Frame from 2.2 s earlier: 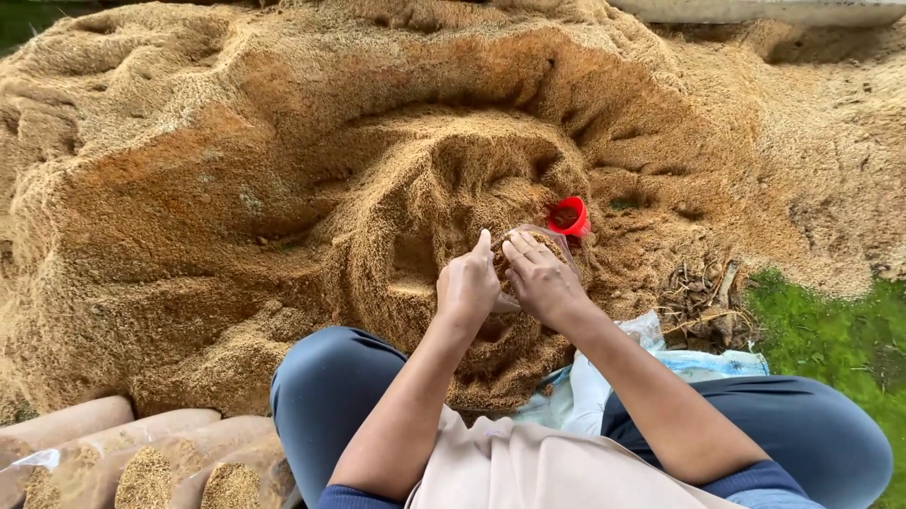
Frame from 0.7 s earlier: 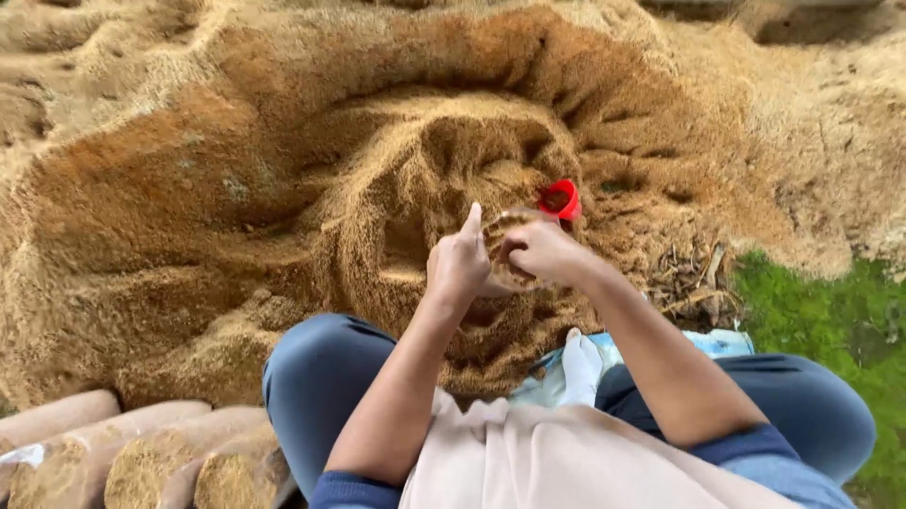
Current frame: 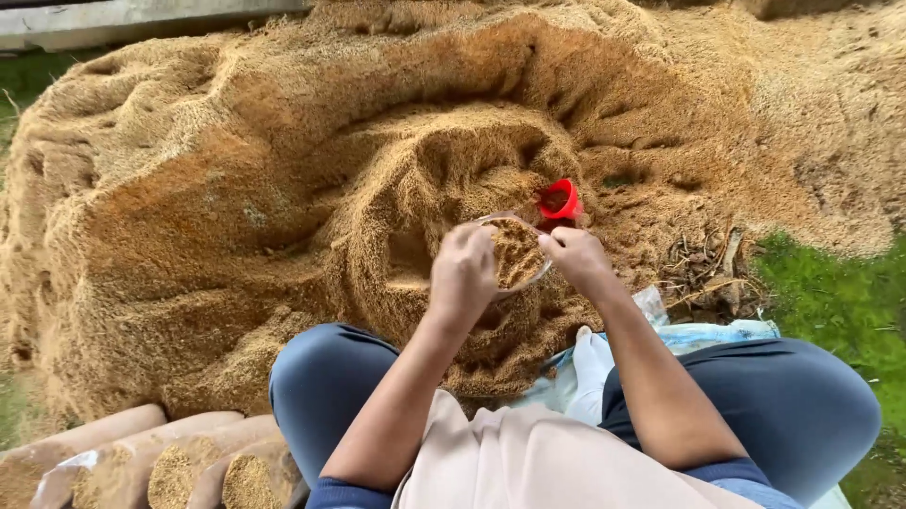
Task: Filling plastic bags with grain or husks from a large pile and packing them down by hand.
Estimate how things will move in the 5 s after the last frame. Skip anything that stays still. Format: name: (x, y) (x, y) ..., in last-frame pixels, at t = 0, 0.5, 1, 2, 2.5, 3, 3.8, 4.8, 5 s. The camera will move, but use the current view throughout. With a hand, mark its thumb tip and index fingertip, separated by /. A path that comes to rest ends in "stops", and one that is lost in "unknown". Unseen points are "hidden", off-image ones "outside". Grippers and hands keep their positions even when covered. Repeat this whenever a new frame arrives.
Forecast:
left hand: (485, 243)/(494, 227) (556, 271)/(545, 251) (533, 257)/(524, 236) (474, 243)/(473, 248) (468, 250)/(473, 221) (470, 242)/(480, 207) (465, 243)/(476, 209) (475, 246)/(483, 213) (480, 246)/(489, 209)
right hand: (540, 245)/(552, 262) (541, 238)/(548, 257) (543, 248)/(548, 265) (476, 267)/(477, 243) (489, 249)/(478, 237) (488, 259)/(481, 254) (524, 274)/(517, 275) (505, 244)/(494, 239) (494, 241)/(488, 231)

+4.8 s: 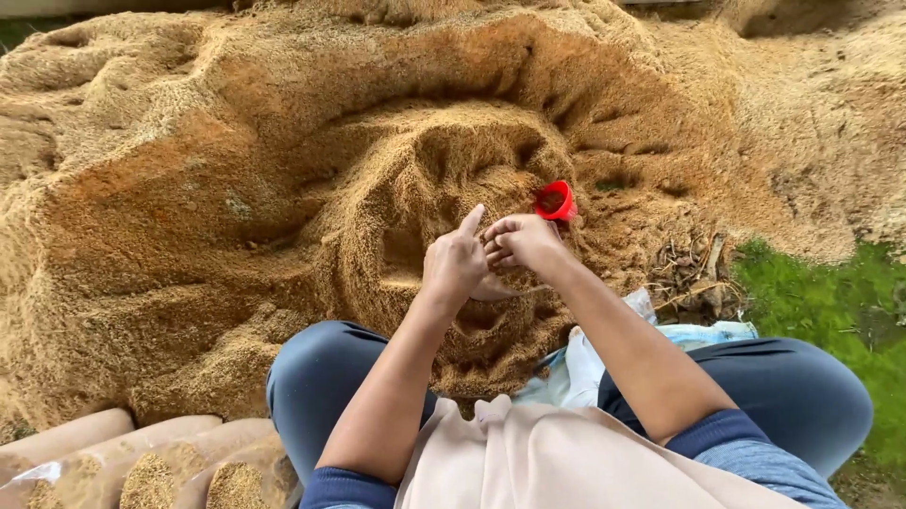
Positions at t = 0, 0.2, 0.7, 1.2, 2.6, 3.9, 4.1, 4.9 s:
left hand: (474, 241)/(482, 207) (479, 240)/(488, 203) (475, 235)/(482, 198) (470, 234)/(477, 198) (489, 233)/(483, 241) (484, 224)/(484, 226) (493, 217)/(489, 226) (482, 235)/(476, 242)
right hand: (501, 239)/(490, 234) (490, 236)/(483, 226) (490, 248)/(479, 244) (508, 247)/(495, 250) (531, 239)/(530, 235) (576, 200)/(579, 185) (538, 242)/(558, 243) (526, 233)/(526, 236)

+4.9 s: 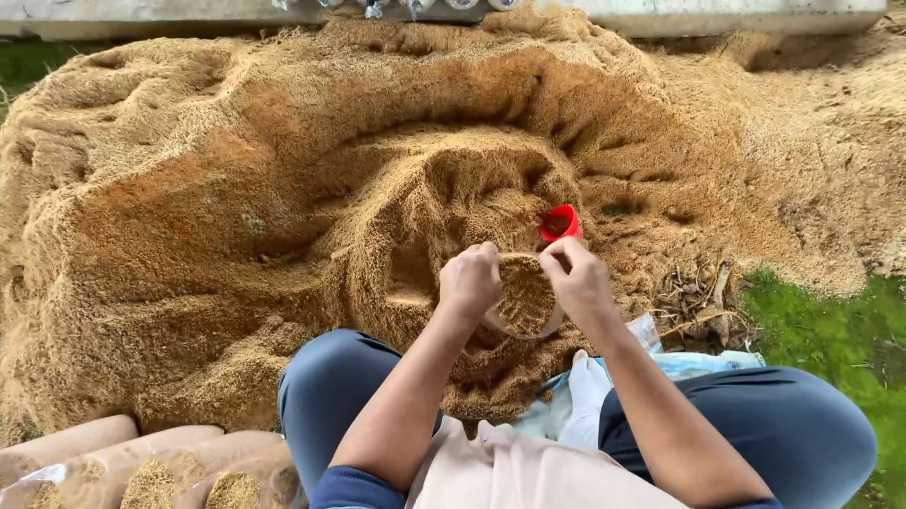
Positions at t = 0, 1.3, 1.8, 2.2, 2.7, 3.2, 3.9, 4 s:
left hand: (496, 261)/(490, 268) (491, 281)/(495, 261) (490, 274)/(501, 252) (491, 276)/(497, 251) (492, 269)/(489, 272) (489, 272)/(485, 270) (492, 263)/(488, 270) (491, 264)/(491, 268)
right hand: (540, 261)/(540, 264) (506, 284)/(501, 276) (510, 292)/(497, 292) (556, 248)/(540, 242) (560, 280)/(567, 291) (541, 261)/(546, 265) (515, 264)/(507, 258) (506, 271)/(502, 264)

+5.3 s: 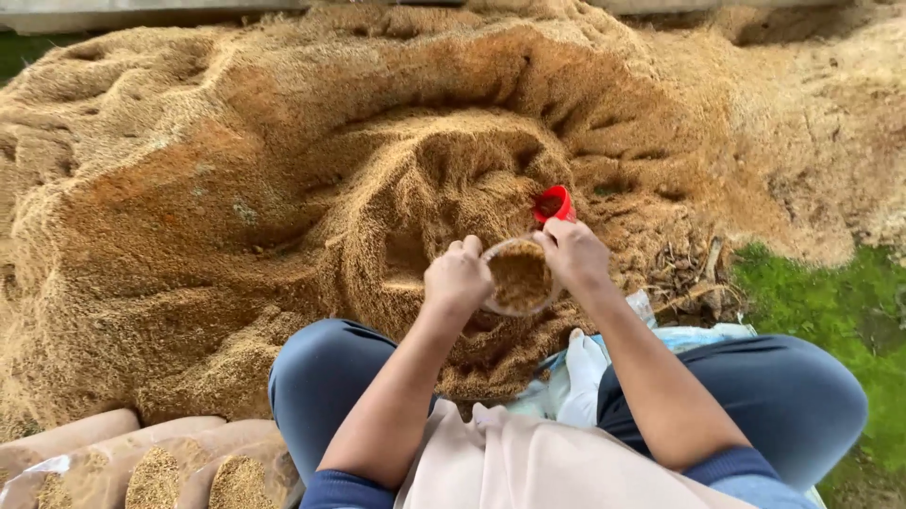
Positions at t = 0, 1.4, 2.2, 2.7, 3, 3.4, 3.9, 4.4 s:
left hand: (477, 266)/(476, 260) (499, 252)/(491, 257) (492, 247)/(491, 257) (484, 247)/(486, 257) (484, 273)/(479, 266) (494, 248)/(489, 256) stops
right hand: (538, 236)/(545, 242) (506, 258)/(501, 252) (552, 227)/(542, 217) (557, 264)/(565, 275) (545, 232)/(551, 234) (522, 251)/(523, 255) (500, 259)/(496, 252) (504, 253)/(496, 245)

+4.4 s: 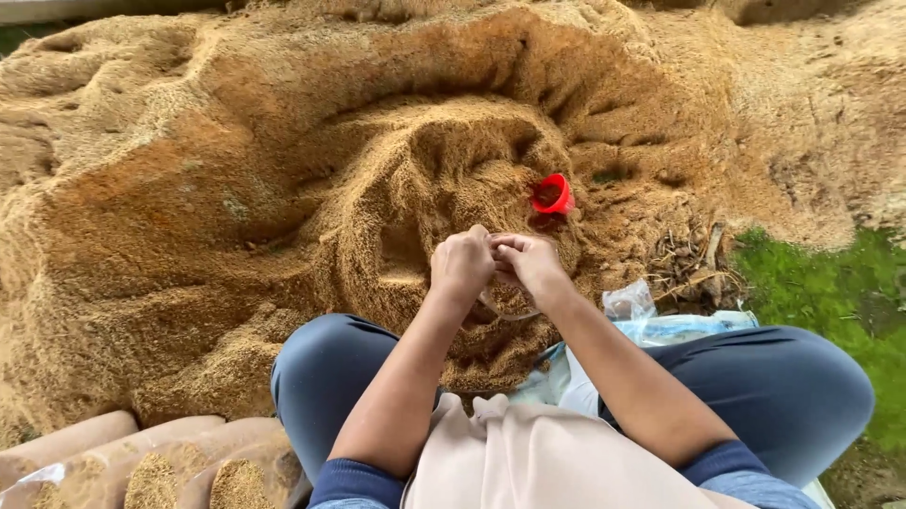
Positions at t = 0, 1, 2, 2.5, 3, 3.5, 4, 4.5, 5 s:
left hand: (487, 238)/(483, 250) (489, 277)/(482, 258) (496, 246)/(496, 256) (493, 245)/(489, 255) (490, 234)/(488, 245) (489, 241)/(492, 251) (489, 245)/(492, 253) stops
right hand: (501, 247)/(493, 238) (549, 237)/(557, 246) (502, 247)/(497, 240) (504, 250)/(503, 245) (567, 195)/(555, 186) (561, 249)/(569, 259) (550, 240)/(556, 232) (505, 248)/(504, 243) (506, 250)/(502, 239)

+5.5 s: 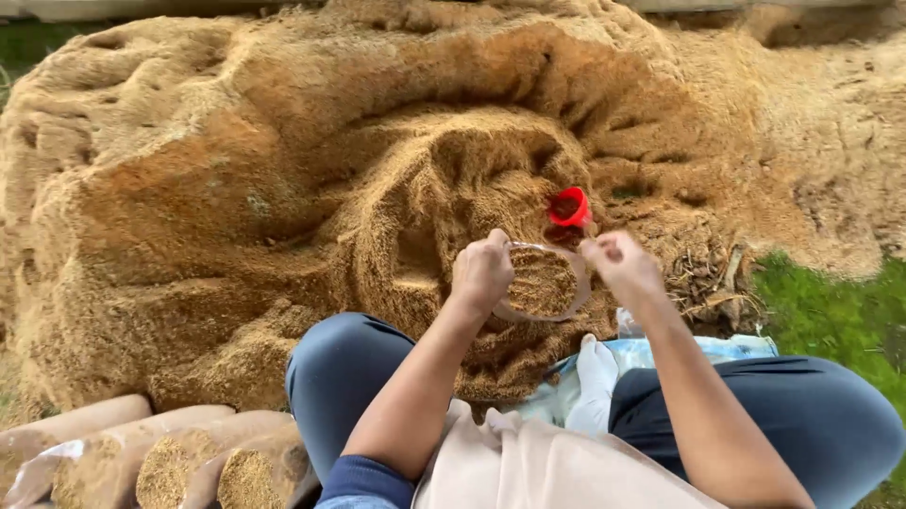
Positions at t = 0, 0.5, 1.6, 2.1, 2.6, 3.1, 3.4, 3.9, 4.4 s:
left hand: (504, 243)/(507, 254) (526, 267)/(502, 253) (512, 250)/(505, 261) (505, 241)/(507, 253) (506, 272)/(503, 266) (505, 261)/(504, 264) (505, 257)/(503, 263) (501, 249)/(501, 258) (498, 249)/(501, 253)
right hand: (574, 247)/(592, 246) (558, 237)/(568, 247) (521, 260)/(517, 254) (582, 232)/(578, 226) (555, 234)/(562, 241) (517, 253)/(511, 247) (514, 272)/(510, 265) (509, 275)/(499, 272) (534, 248)/(524, 245)

